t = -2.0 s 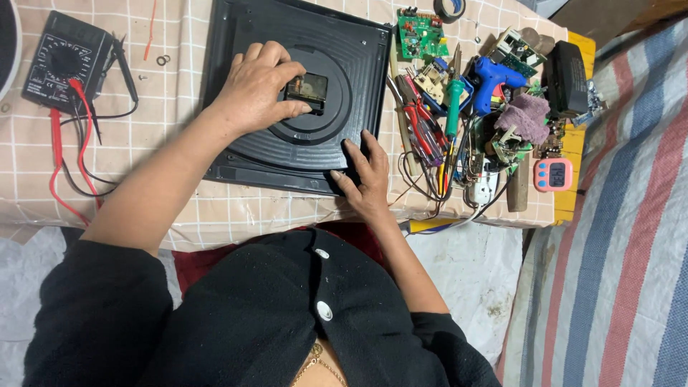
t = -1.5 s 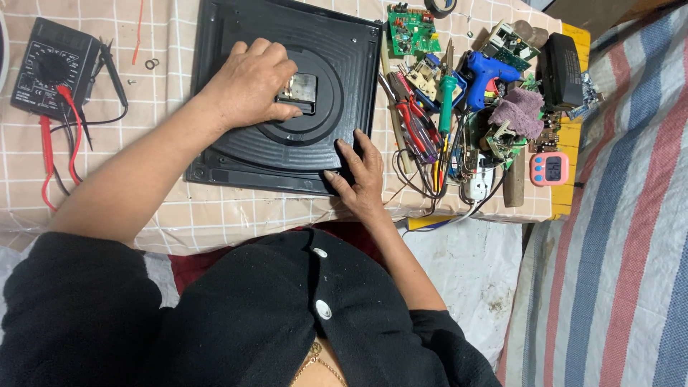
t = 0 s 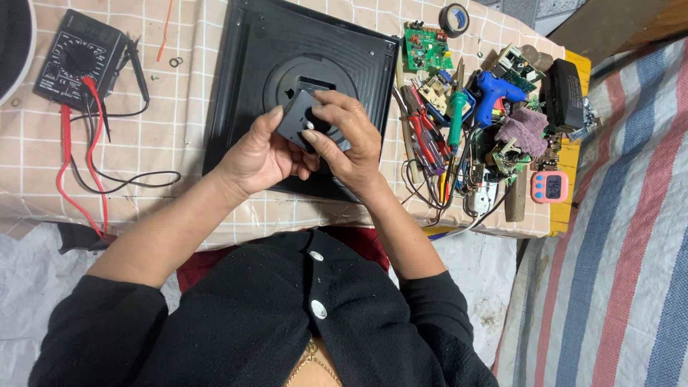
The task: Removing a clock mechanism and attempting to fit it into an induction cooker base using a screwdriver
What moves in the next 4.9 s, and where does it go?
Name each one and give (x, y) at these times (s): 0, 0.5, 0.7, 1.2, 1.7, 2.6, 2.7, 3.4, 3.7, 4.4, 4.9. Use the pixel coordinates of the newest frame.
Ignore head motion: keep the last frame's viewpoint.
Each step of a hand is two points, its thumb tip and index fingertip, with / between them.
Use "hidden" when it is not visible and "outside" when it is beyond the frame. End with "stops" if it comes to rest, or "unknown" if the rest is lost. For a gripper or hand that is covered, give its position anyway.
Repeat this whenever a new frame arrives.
small black clock mechanism: (307, 121) (311, 126) (311, 128) (269, 109) (211, 101) (270, 96) (290, 94) (310, 97) stops
round black disc with square hole: (311, 99) (311, 99) (311, 99) (311, 99) (312, 101) (410, 88) (430, 101) (460, 141) (423, 118) (313, 84) (309, 87)
left hand: (276, 106)/(316, 134) (290, 126)/(309, 138) (293, 127)/(307, 137) (255, 110)/(261, 116) (201, 105)/(208, 109) (276, 117)/(262, 73) (289, 116)/(287, 71) (301, 121)/(309, 74) (300, 129)/(304, 61) (280, 83)/(265, 50) (280, 85)/(264, 53)
right hand: (308, 133)/(315, 108) (313, 141)/(317, 130) (314, 138)/(315, 132) (310, 152)/(322, 108) (305, 169)/(301, 117) (378, 138)/(403, 104) (400, 149)/(430, 118) (430, 182)/(471, 162) (396, 171)/(422, 140) (307, 132)/(300, 109) (310, 137)/(322, 87)

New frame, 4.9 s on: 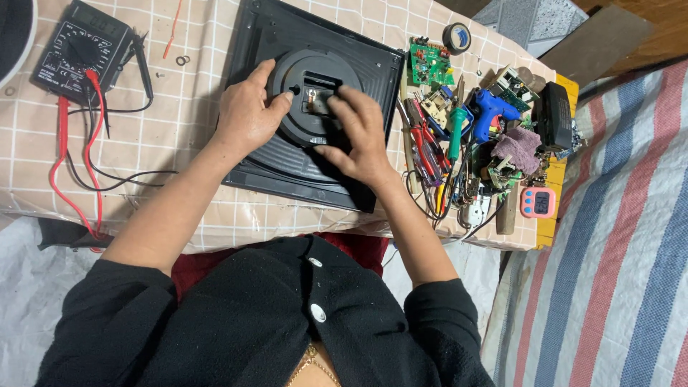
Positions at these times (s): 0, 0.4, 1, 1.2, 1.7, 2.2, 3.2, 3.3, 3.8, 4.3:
small black clock mechanism: (318, 101) (318, 101) (317, 103) (317, 103) (316, 104) (371, 72) (324, 97) stops
round black disc with square hole: (316, 97) (317, 98) (314, 81) (292, 75) (225, 68) (265, 90) (319, 102) stops
left hand: (288, 93)/(273, 61) (289, 95)/(272, 63) (268, 80)/(267, 55) (238, 72)/(243, 54) (168, 77)/(174, 55) (214, 90)/(208, 68) (283, 105)/(275, 82) (284, 105)/(275, 80) (313, 125)/(296, 81) (314, 126)/(297, 82)
right hand: (318, 148)/(332, 100) (326, 143)/(352, 94) (336, 139)/(365, 79) (350, 113)/(369, 57) (320, 117)/(319, 75) (372, 92)/(384, 53) (323, 109)/(330, 83) (321, 108)/(327, 83) stops

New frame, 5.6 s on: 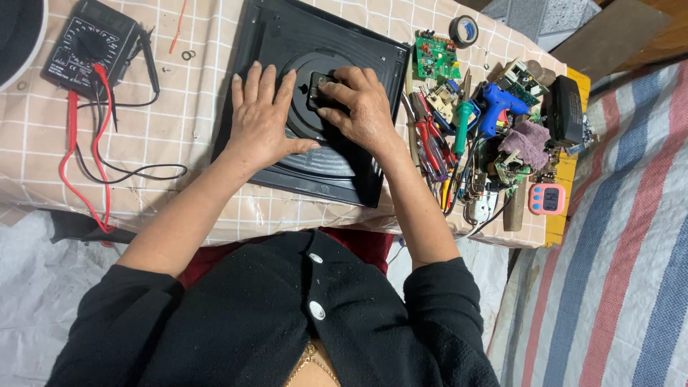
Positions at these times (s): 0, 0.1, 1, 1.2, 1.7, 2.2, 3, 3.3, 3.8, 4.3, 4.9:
small black clock mechanism: (324, 92) (322, 91) (322, 92) (321, 92) (320, 93) (321, 93) (321, 95) (322, 95) (330, 107) stops
left hand: (317, 146)/(292, 71) (318, 147)/(294, 68) (313, 148)/(277, 67) (313, 148)/(274, 67) (313, 148)/(271, 73) (313, 147)/(274, 76) (312, 151)/(275, 77) (312, 150)/(278, 77) (322, 138)/(307, 86) (338, 154)/(333, 101) (249, 85)/(222, 41)
right hand: (318, 110)/(321, 83) (320, 111)/(322, 85) (316, 110)/(310, 84) (317, 110)/(310, 86) (317, 111)/(311, 84) (317, 113)/(311, 82) (314, 120)/(319, 89) (316, 121)/(320, 90) (339, 122)/(355, 85) (334, 132)/(349, 96) (368, 154)/(395, 126)

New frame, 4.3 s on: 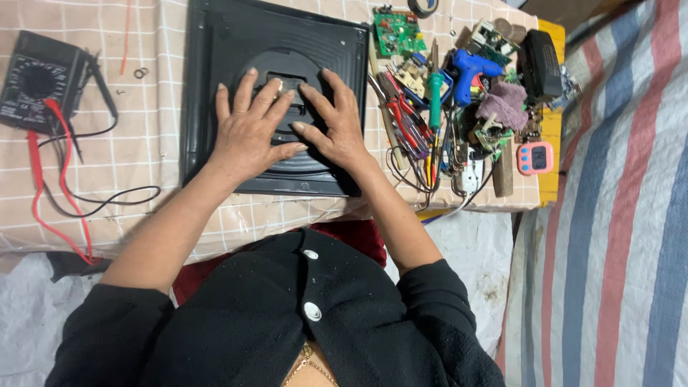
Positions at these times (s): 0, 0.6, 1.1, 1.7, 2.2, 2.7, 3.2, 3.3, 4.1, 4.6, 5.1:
small black clock mechanism: (286, 92) (286, 92) (286, 92) (286, 92) (286, 92) (286, 92) (286, 92) (286, 92) (288, 109) stops
square black plastic base: (275, 99) (275, 99) (277, 100) (279, 106) (273, 117) stops
left hand: (305, 148)/(289, 94) (199, 92)/(159, 50) (205, 101)/(177, 70) (218, 116)/(189, 86) (214, 157)/(188, 124) (232, 155)/(199, 122) (293, 162)/(272, 101) (295, 161)/(273, 102) (296, 126)/(282, 97) (295, 127)/(283, 92) (281, 113)/(283, 89)
right hand: (296, 126)/(304, 86) (337, 142)/(358, 109) (340, 146)/(363, 112) (333, 129)/(358, 94) (330, 120)/(351, 87) (333, 125)/(354, 92) (311, 142)/(322, 105) (311, 142)/(321, 106) (310, 145)/(323, 110) (307, 150)/(314, 118) (307, 148)/(313, 117)

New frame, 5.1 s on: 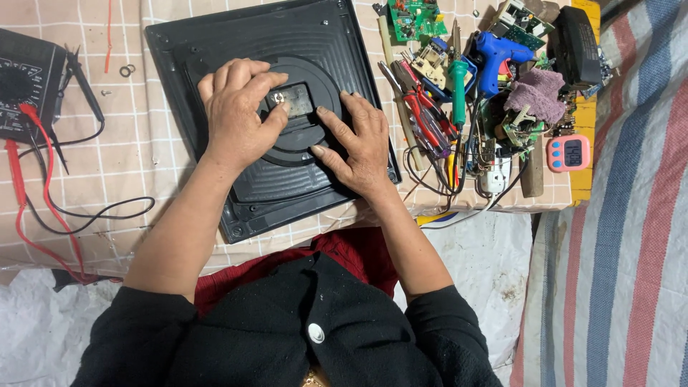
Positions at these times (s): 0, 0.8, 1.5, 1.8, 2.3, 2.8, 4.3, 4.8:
left hand: (284, 108)/(284, 80) (300, 114)/(287, 80) (300, 114)/(286, 81) (301, 115)/(286, 80) (302, 115)/(285, 80) (301, 116)/(286, 80) (303, 111)/(288, 79) (300, 118)/(288, 81)
right hand: (314, 148)/(321, 112) (316, 147)/(323, 112) (315, 147)/(324, 111) (315, 147)/(324, 111) (314, 146)/(323, 111) (317, 147)/(327, 111) (482, 102)/(491, 86) (459, 102)/(467, 79)

